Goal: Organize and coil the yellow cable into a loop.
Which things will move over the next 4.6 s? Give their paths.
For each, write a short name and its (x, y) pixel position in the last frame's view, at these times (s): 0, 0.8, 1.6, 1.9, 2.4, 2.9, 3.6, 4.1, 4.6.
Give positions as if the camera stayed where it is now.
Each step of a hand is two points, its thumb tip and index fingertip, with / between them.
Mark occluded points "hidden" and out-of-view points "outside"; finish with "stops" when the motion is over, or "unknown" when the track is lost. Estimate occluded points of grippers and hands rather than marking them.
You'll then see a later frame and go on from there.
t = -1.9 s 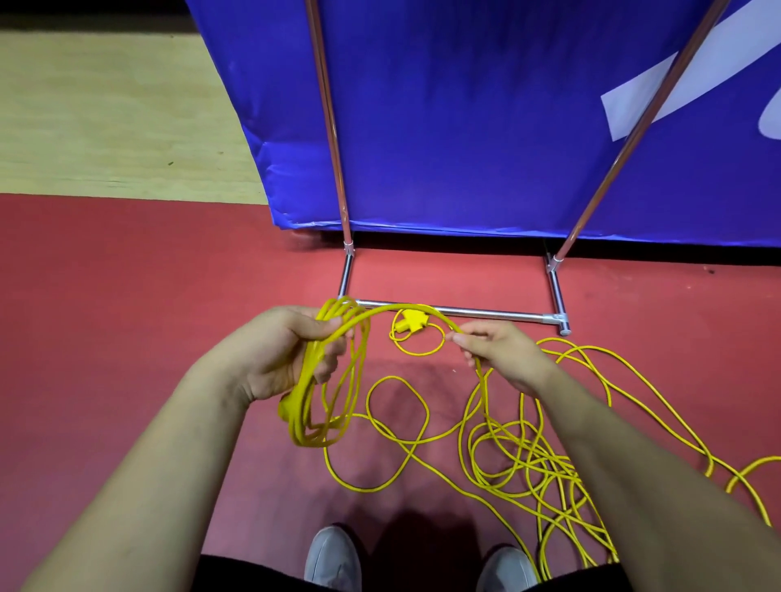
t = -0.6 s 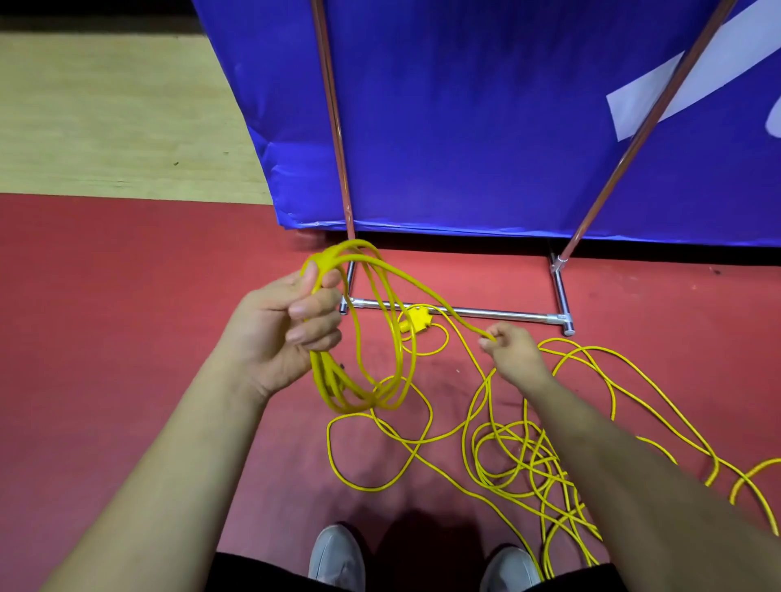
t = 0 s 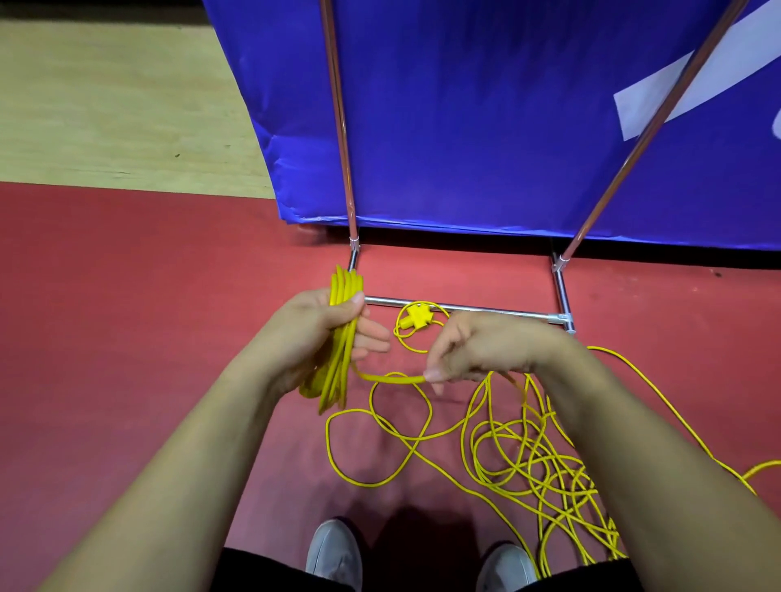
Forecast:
yellow cable: (340, 342) (355, 364) (345, 363) (359, 348) (346, 341) (346, 368) (367, 363) (344, 310) (360, 353)
left hand: (368, 298)/(371, 313) (387, 328)/(398, 337) (382, 325)/(378, 333) (352, 304)/(359, 309) (342, 299)/(350, 304) (373, 331)/(382, 342) (383, 319)/(386, 326) (326, 251)/(347, 255) (399, 331)/(411, 328)
right hand: (421, 379)/(433, 391) (448, 312)/(445, 310) (455, 315)/(440, 324) (419, 368)/(417, 360) (446, 362)/(451, 365) (438, 306)/(430, 293) (441, 303)/(436, 310) (455, 354)/(466, 354) (403, 348)/(392, 346)

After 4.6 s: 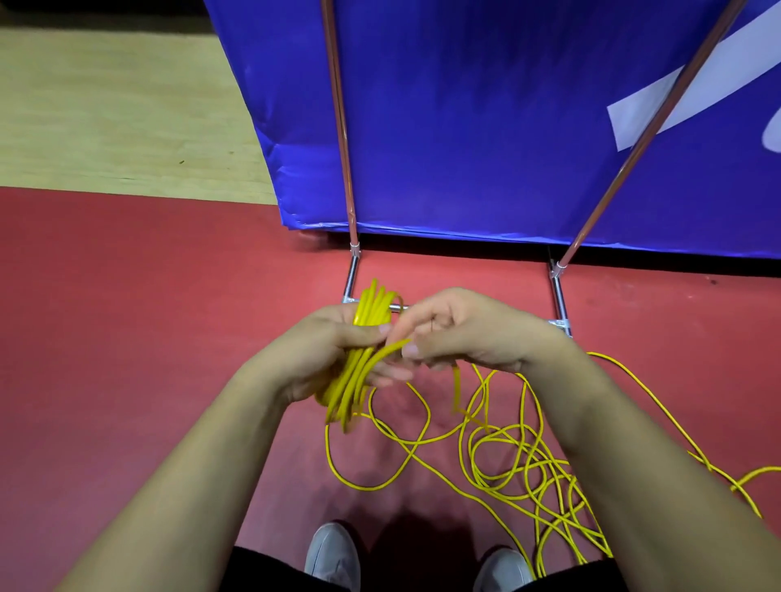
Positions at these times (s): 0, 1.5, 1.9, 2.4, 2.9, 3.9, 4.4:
yellow cable: (359, 356) (350, 365) (369, 372) (371, 360) (350, 327) (360, 369) (363, 366)
left hand: (396, 335)/(407, 333) (381, 326)/(393, 345) (398, 330)/(408, 338) (396, 320)/(400, 319) (361, 285)/(370, 282) (394, 335)/(409, 345) (389, 323)/(390, 323)
right hand: (399, 352)/(389, 349) (454, 315)/(443, 311) (419, 314)/(399, 293) (449, 310)/(453, 322) (426, 348)/(432, 352) (451, 313)/(447, 312) (440, 337)/(446, 342)

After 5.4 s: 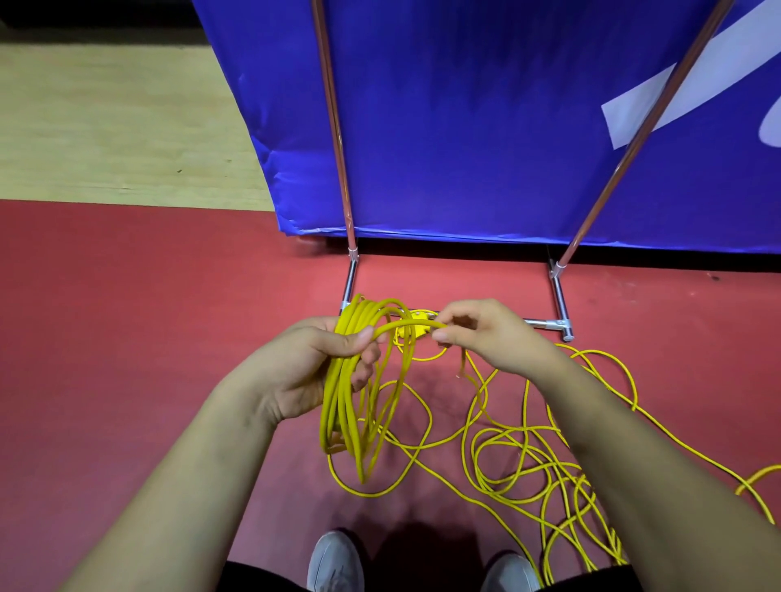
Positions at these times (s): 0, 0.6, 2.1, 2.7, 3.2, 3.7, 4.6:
yellow cable: (351, 383) (366, 383) (361, 362) (365, 380) (351, 355) (369, 375) (363, 343)
left hand: (384, 343)/(386, 345) (395, 323)/(397, 343) (369, 307)/(382, 318) (400, 337)/(404, 344) (367, 305)/(375, 314) (395, 330)/(408, 333) (357, 293)/(368, 298)
right hand: (432, 337)/(433, 337) (450, 320)/(448, 322) (458, 327)/(452, 325) (399, 334)/(408, 315) (449, 329)/(443, 325) (410, 309)/(394, 303) (459, 342)/(469, 353)

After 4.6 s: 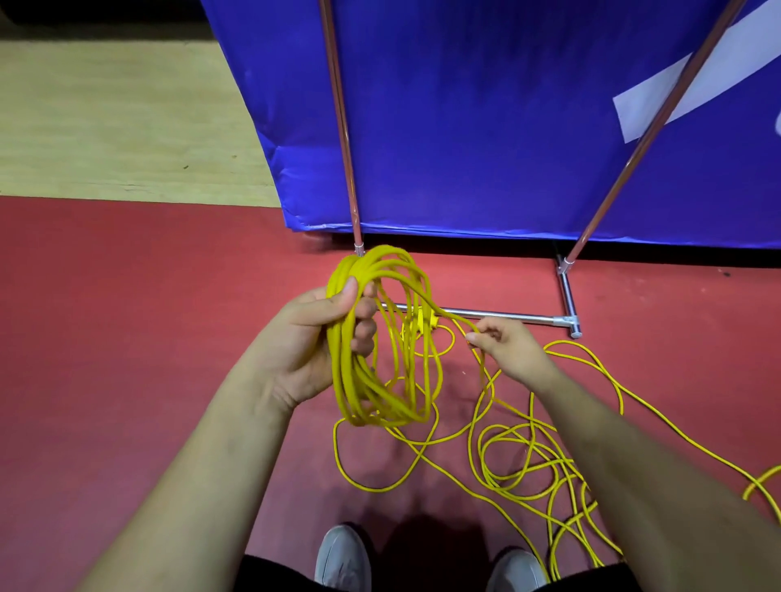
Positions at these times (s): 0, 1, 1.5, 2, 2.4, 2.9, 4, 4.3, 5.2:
yellow cable: (372, 339) (379, 365) (375, 377) (340, 375) (359, 386) (376, 388) (346, 323) (329, 329) (346, 379)
left hand: (369, 290)/(379, 295) (389, 301)/(395, 297) (398, 332)/(417, 334) (371, 330)/(375, 336) (390, 335)/(407, 345) (408, 336)/(420, 349) (342, 265)/(361, 259) (359, 299)/(362, 296) (375, 347)/(389, 341)
right hand: (467, 339)/(477, 349) (467, 305)/(465, 305) (415, 331)/(412, 327) (464, 325)/(453, 326) (423, 316)/(396, 307) (434, 311)/(431, 311) (460, 369)/(465, 376) (421, 399)/(424, 399) (470, 318)/(455, 309)

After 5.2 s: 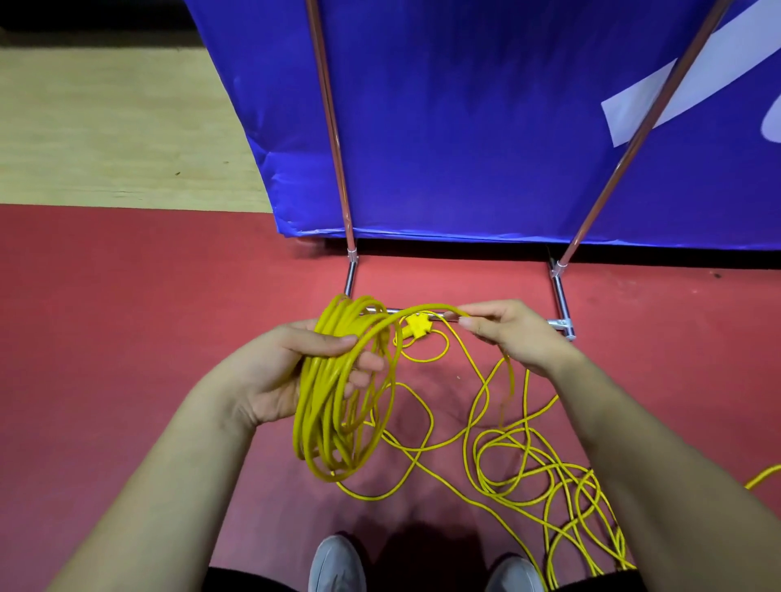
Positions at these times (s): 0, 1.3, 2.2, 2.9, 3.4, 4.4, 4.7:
yellow cable: (334, 388) (351, 397) (357, 350) (331, 335) (356, 372) (341, 367) (343, 386)
left hand: (361, 357)/(376, 349) (384, 356)/(398, 350) (363, 298)/(378, 298) (368, 326)/(377, 319) (387, 336)/(395, 323) (374, 337)/(373, 336) (371, 341)/(384, 346)
right hand: (461, 324)/(445, 315) (392, 328)/(394, 318) (438, 376)/(447, 383) (409, 370)/(407, 374) (446, 332)/(442, 332) (455, 338)/(452, 344) (449, 315)/(434, 310)

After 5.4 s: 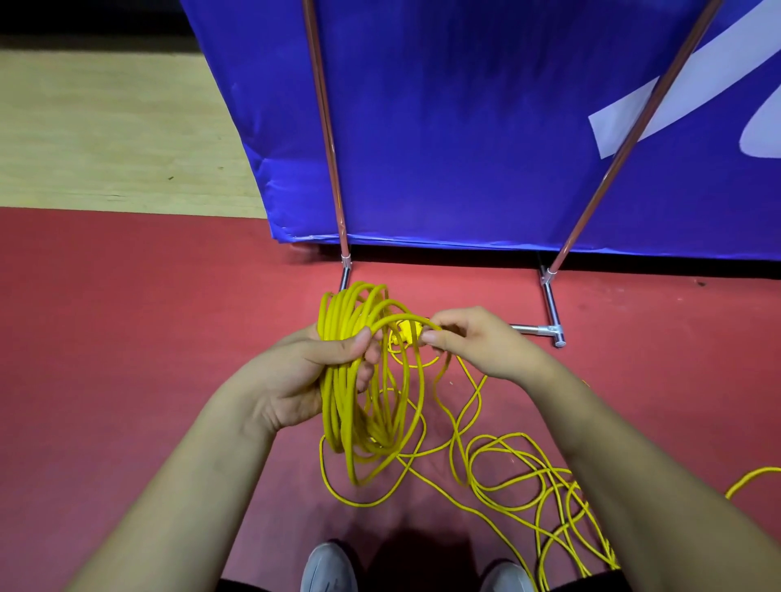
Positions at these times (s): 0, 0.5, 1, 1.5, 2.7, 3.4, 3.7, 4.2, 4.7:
yellow cable: (356, 381) (371, 391) (331, 326) (323, 341) (362, 391) (345, 400) (355, 400) (355, 381) (341, 342)
left hand: (386, 348)/(387, 342) (400, 356)/(405, 350) (328, 281)/(338, 275) (349, 313)/(358, 312) (381, 348)/(403, 348) (367, 327)/(384, 355) (384, 353)/(398, 357) (382, 341)/(389, 340) (328, 279)/(335, 277)
right hand: (422, 335)/(425, 346) (417, 318)/(406, 315) (456, 372)/(460, 374) (436, 381)/(436, 387) (401, 340)/(386, 319) (436, 333)/(417, 333) (398, 333)/(395, 322) (439, 327)/(440, 333) (458, 369)/(462, 369)

